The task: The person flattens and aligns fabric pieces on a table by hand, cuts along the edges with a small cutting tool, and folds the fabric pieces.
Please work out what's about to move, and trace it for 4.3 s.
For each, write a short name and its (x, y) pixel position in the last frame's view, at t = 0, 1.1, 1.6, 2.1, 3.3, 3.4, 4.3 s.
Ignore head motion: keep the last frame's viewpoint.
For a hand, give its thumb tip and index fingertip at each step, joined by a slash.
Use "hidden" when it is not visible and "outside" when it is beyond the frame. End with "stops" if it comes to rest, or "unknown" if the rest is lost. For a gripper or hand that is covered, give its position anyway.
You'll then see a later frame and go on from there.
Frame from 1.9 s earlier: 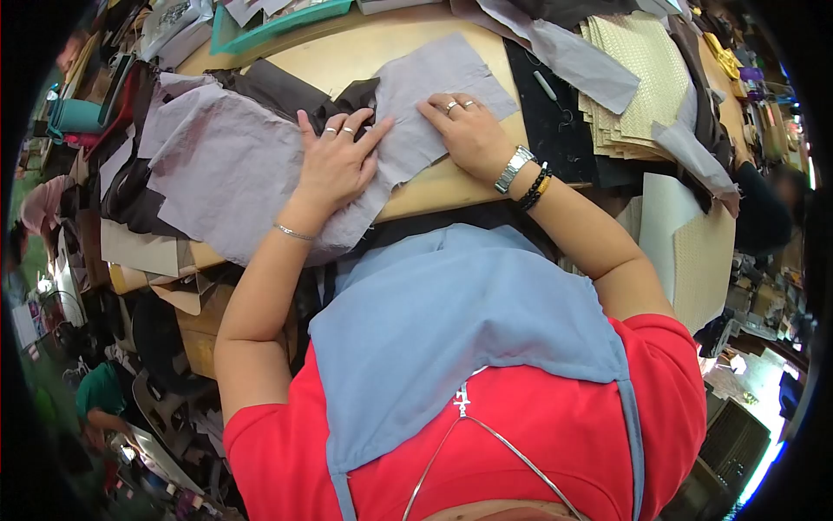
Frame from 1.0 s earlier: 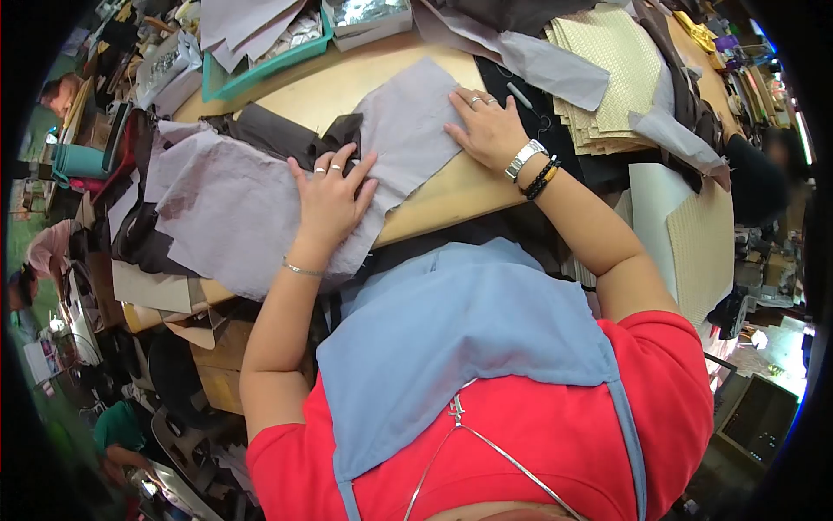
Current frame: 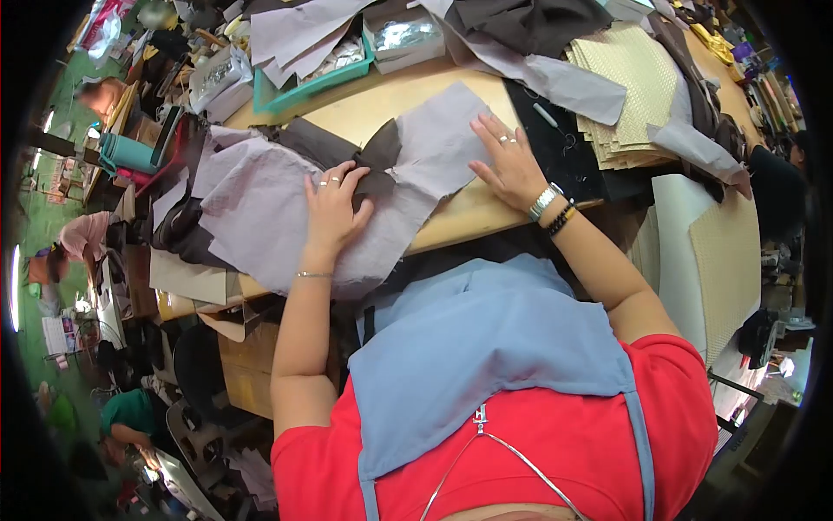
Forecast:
lavender fabric piece with dark brown panel: (325, 195) (445, 159) (444, 167) (425, 165) (463, 123) (466, 122) (430, 164)
left hand: (371, 198)/(363, 174) (418, 263)/(426, 228) (311, 253)/(312, 232) (276, 198)/(269, 195) (387, 172)/(413, 177) (385, 161)/(414, 162) (346, 152)/(329, 137)
right hand: (471, 165)/(476, 127) (523, 127)/(535, 104) (524, 128)/(532, 103) (615, 430)/(598, 415) (441, 183)/(415, 170) (441, 183)/(413, 169) (445, 123)/(442, 115)

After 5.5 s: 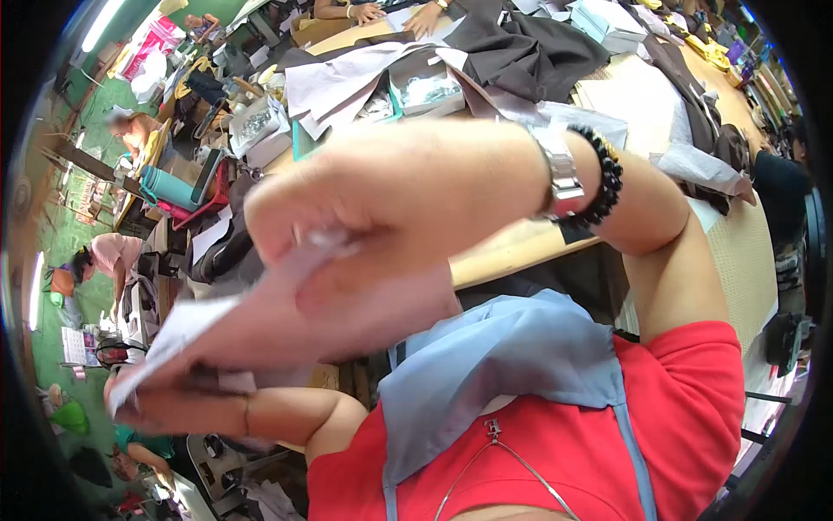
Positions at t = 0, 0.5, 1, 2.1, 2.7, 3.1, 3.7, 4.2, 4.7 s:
lavender fabric piece with dark brown panel: (312, 313) (352, 228) (359, 246) (360, 238) (374, 249) (374, 246) (385, 246) stops
small gray-handled cutting tool: (562, 156) (562, 156) (562, 156) (562, 156) (562, 156) (564, 157) (536, 166) (523, 197) (476, 194)
left hand: (128, 353)/(118, 336) (345, 184)/(343, 182) (343, 207)/(344, 208) (411, 191)/(404, 180) (447, 243)/(419, 200) (447, 243)/(420, 199) (460, 232)/(429, 189) (461, 238)/(430, 189) (461, 240)/(430, 188)
right hand: (334, 314)/(303, 265) (497, 136)/(471, 160) (499, 205)/(503, 204) (432, 238)/(434, 232) (469, 243)/(472, 237) (572, 169)/(574, 162) (518, 164)/(514, 162) (510, 197)/(509, 180) (458, 202)/(453, 195)

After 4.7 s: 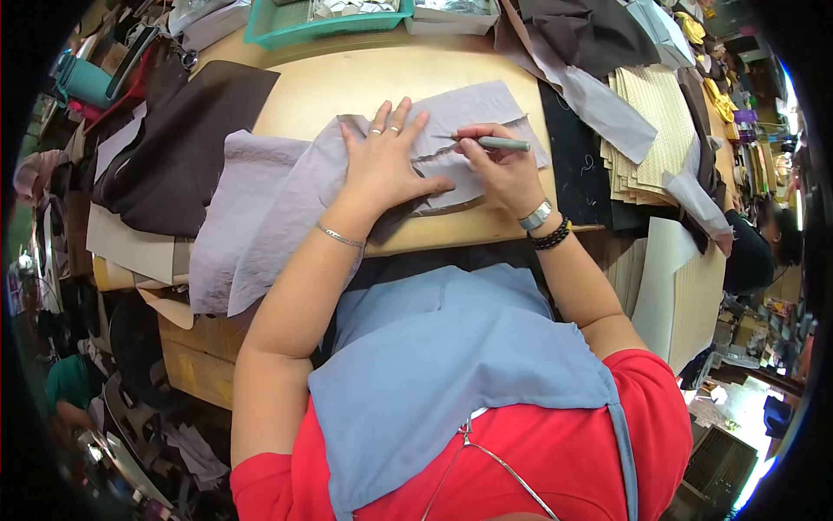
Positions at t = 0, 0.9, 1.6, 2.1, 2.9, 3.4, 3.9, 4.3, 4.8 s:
lavender fabric piece with dark brown panel: (338, 180) hidden (333, 182) (330, 185) (328, 185) (333, 185) (326, 183) (320, 182) (340, 184)
small gray-handled cutting tool: (489, 142) (483, 145) (494, 145) (483, 148) (473, 152) (483, 139) (392, 49) (337, 28) (507, 88)
right hand: (463, 144)/(458, 133) (456, 150)/(459, 146) (472, 146)/(472, 141) (460, 152)/(462, 148) (451, 157)/(451, 153) (480, 139)/(465, 143) (361, 48)/(366, 38) (312, 23)/(308, 28) (480, 95)/(478, 87)

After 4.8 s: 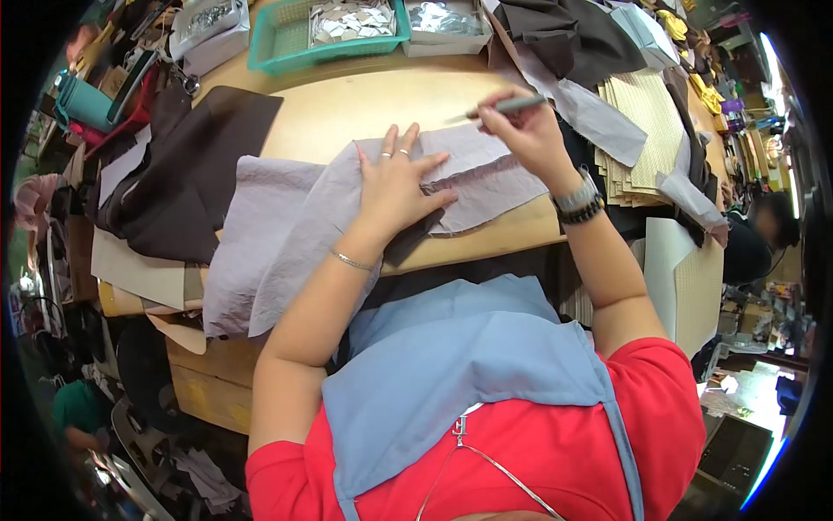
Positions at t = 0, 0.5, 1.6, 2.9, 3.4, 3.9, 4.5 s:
small gray-handled cutting tool: (505, 107) (481, 168) (513, 156) (522, 141) (535, 141) (521, 143) (546, 128)
right hand: (480, 116)/(478, 107) (470, 181)/(467, 173) (504, 167)/(504, 159) (510, 152)/(513, 149) (519, 150)/(522, 150) (507, 155)/(509, 151) (531, 138)/(532, 136)

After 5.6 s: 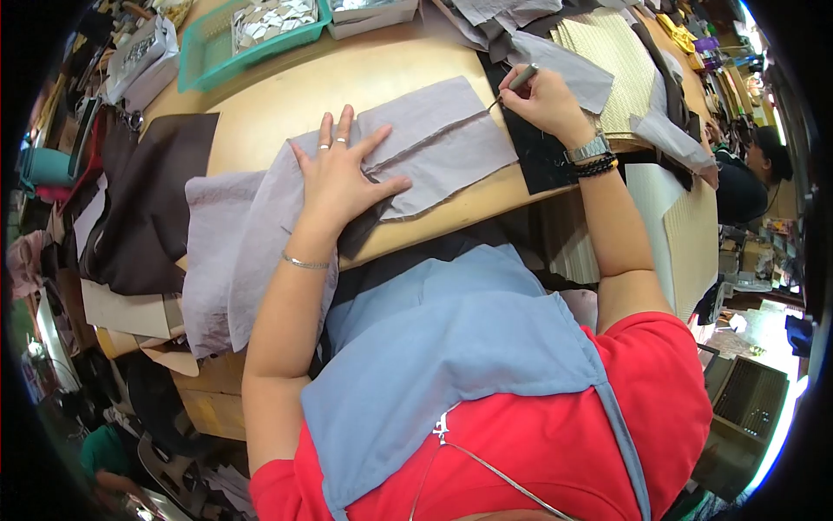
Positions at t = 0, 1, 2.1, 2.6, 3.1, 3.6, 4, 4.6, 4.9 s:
small gray-handled cutting tool: (515, 83) (485, 77) stops
left hand: (406, 188)/(385, 132) (342, 133)/(333, 105) (376, 115)/(376, 95) (372, 119)/(377, 95) (370, 120)/(377, 93) (373, 121)/(379, 92) (382, 114)/(380, 94) (387, 126)/(392, 102) (393, 128)/(397, 97)
right hand: (501, 91)/(507, 91) (412, 131)/(410, 111) (405, 139)/(394, 103) (405, 142)/(392, 104) (404, 142)/(390, 103) (404, 142)/(390, 106) (402, 140)/(393, 104) (404, 128)/(417, 87) (406, 127)/(415, 83)

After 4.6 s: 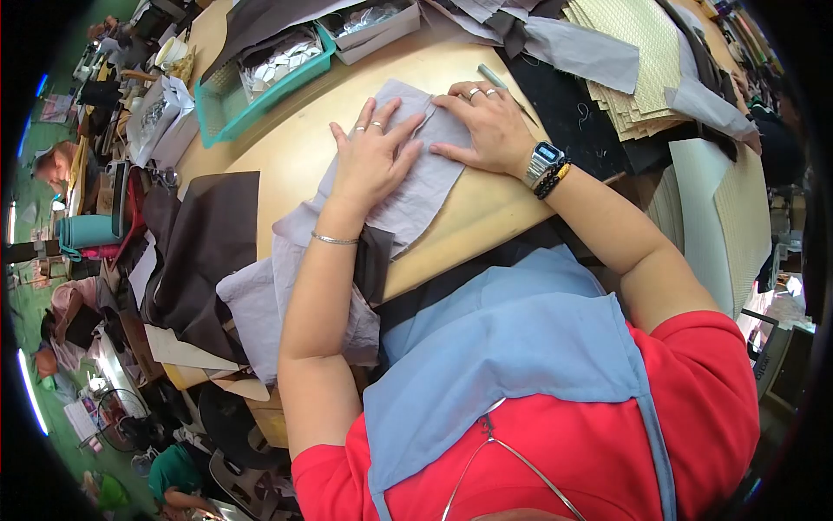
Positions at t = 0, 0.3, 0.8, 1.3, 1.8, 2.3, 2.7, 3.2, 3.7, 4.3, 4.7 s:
lavender fabric piece with dark brown panel: (355, 225) (355, 224) (354, 225) (341, 228) (328, 234) (326, 235) (326, 237) (327, 237) (323, 243) stops
left hand: (419, 146)/(419, 120) (426, 147)/(422, 114) (425, 148)/(422, 113) (401, 173)/(403, 144) (395, 194)/(388, 168) (392, 195)/(387, 175) (406, 184)/(396, 155) (400, 190)/(392, 171) (395, 204)/(384, 190) (388, 219)/(369, 207) (383, 229)/(365, 219)
right hand: (436, 146)/(440, 101) (438, 145)/(437, 97) (436, 143)/(429, 97) (436, 148)/(426, 119) (437, 149)/(416, 132) (437, 151)/(412, 135) (435, 151)/(414, 132) (437, 151)/(409, 142) (432, 155)/(401, 151) (418, 173)/(391, 168) (412, 187)/(384, 181)

